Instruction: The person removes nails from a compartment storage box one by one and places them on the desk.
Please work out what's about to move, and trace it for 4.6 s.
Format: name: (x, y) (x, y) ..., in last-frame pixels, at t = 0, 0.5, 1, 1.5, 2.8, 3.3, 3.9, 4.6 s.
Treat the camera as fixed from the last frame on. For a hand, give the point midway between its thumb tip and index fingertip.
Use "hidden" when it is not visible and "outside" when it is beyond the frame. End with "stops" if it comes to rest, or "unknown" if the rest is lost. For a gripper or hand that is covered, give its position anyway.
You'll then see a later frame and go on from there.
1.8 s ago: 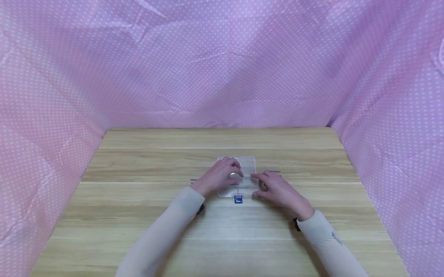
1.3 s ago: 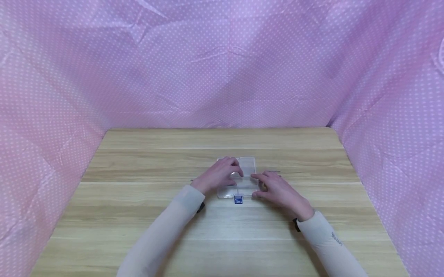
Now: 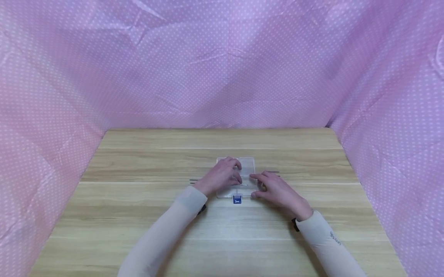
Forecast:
left hand: (239, 185) (240, 185) (238, 184) (236, 183) (243, 185) (243, 185) (246, 185) (247, 182)

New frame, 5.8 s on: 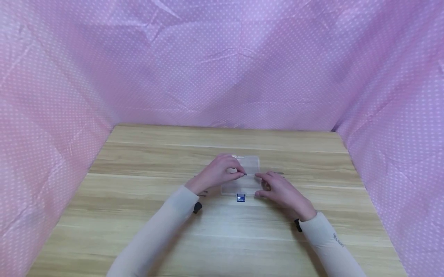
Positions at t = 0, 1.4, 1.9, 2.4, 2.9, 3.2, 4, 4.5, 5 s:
thin dark metal nail: (239, 173) (216, 188) (208, 190) (200, 194) (198, 198) stops
left hand: (243, 176) (218, 192) (209, 195) (202, 198) (200, 201) (200, 201) (199, 203) (200, 204) (198, 193)

